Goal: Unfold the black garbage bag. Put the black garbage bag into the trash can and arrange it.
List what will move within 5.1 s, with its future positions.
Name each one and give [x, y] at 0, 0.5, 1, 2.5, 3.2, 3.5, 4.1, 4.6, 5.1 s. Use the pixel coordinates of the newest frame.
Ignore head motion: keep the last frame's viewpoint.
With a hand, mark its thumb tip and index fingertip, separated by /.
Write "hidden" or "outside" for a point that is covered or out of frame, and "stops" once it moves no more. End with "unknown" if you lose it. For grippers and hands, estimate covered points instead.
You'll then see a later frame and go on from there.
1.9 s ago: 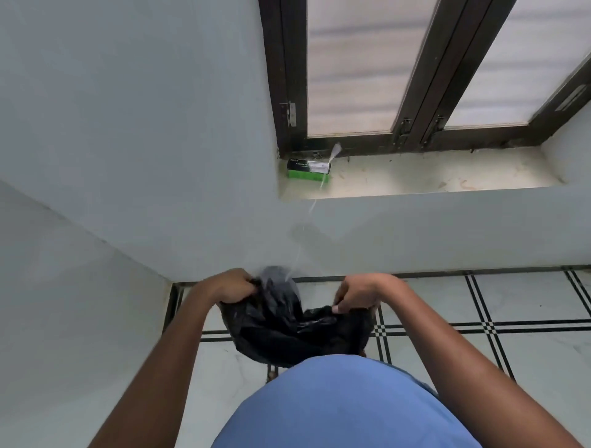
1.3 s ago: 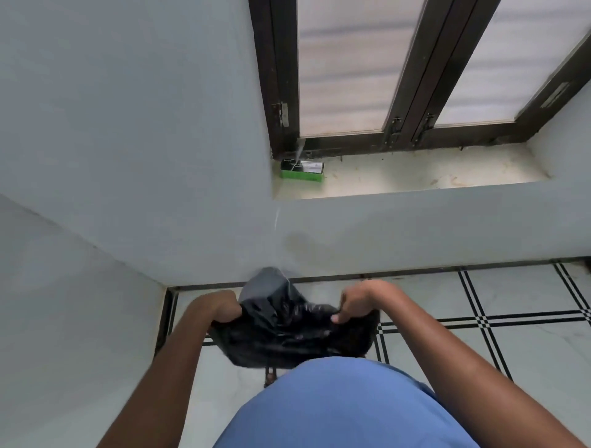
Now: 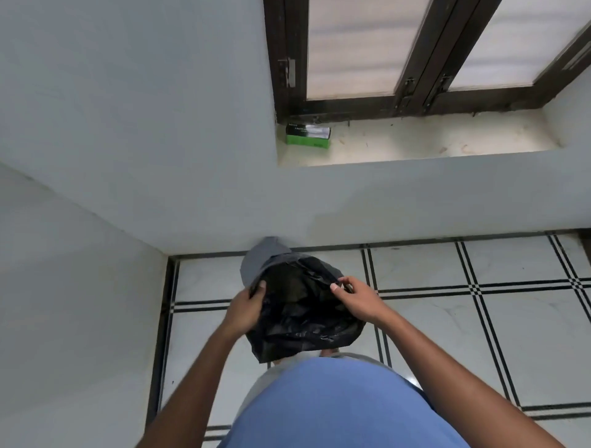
black garbage bag: [301, 309] [342, 332] [336, 319] [257, 271] [257, 269] [268, 266] [263, 263] [267, 257] [269, 262]
left hand: [264, 280]/[268, 292] [340, 351]/[340, 347] [335, 327]/[332, 330] [234, 266]/[239, 269] [241, 262]/[246, 264] [248, 259]/[246, 266] [239, 257]/[244, 257] [240, 244]/[248, 246] [246, 259]/[244, 264]
right hand: [331, 284]/[335, 282] [350, 302]/[355, 329] [347, 289]/[347, 310] [274, 262]/[272, 270] [279, 259]/[276, 266] [293, 256]/[295, 264] [295, 250]/[294, 259] [298, 240]/[295, 245] [297, 255]/[298, 258]

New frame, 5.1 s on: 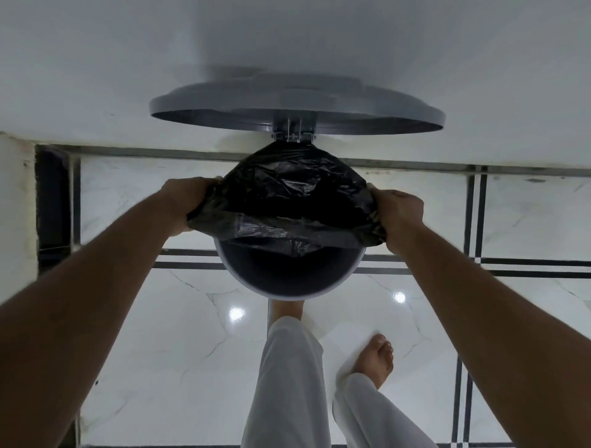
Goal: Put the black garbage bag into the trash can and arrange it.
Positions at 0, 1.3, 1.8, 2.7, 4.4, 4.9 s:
black garbage bag: [290, 199] [291, 222] [292, 221] [290, 219] hidden [287, 219]
left hand: [227, 184]/[221, 196] [208, 257]/[211, 258] [201, 239]/[209, 240] [260, 268]/[246, 223] unknown
right hand: [366, 186]/[368, 196] [371, 262]/[366, 256] [374, 260]/[371, 251] [333, 255]/[339, 208] unknown

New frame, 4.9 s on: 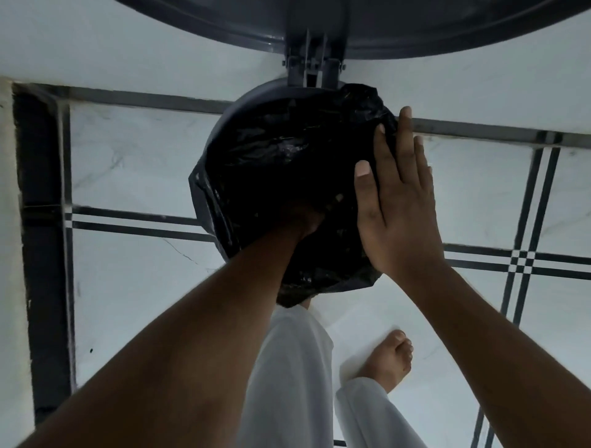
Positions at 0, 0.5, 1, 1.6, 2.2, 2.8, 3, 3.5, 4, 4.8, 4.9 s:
black garbage bag: [300, 185] [310, 175] [305, 173] [306, 169] [306, 180] stops
left hand: [327, 206]/[313, 199] [323, 200]/[327, 196] [211, 94]/[214, 101] [218, 145]/[222, 155] [213, 224]/[195, 221] [217, 252]/[211, 250] [214, 252]/[213, 252] [195, 171]/[213, 195] [220, 163]/[235, 186] [224, 101]/[233, 148] [228, 102]/[234, 146]
right hand: [370, 164]/[384, 127] [400, 137]/[400, 109] [408, 114]/[399, 136] [402, 122]/[398, 139] [387, 255]/[388, 267] [389, 265]/[383, 266] [394, 257]/[391, 255] [413, 174]/[398, 194] [406, 159]/[393, 180] [398, 108]/[394, 139] [397, 101]/[386, 142]

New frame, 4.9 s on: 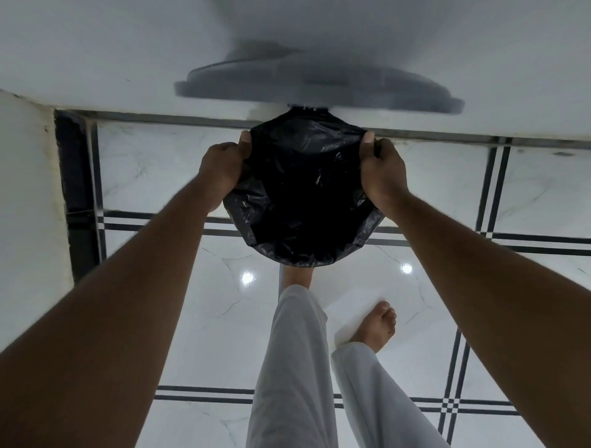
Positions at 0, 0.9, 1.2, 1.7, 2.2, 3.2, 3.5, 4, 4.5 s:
left hand: [247, 133]/[251, 163] [268, 112]/[260, 131] [268, 111]/[258, 131] [246, 236]/[258, 236] [250, 241]/[263, 236] [224, 198]/[241, 209] [223, 219]/[227, 202] [235, 165]/[240, 184] [222, 171]/[230, 167]
right hand: [370, 130]/[364, 157] [341, 119]/[350, 133] [342, 112]/[352, 126] [373, 234]/[350, 234] [364, 228]/[353, 228] [384, 215]/[372, 217] [386, 215]/[379, 203] [388, 175]/[370, 196] [394, 175]/[391, 172]

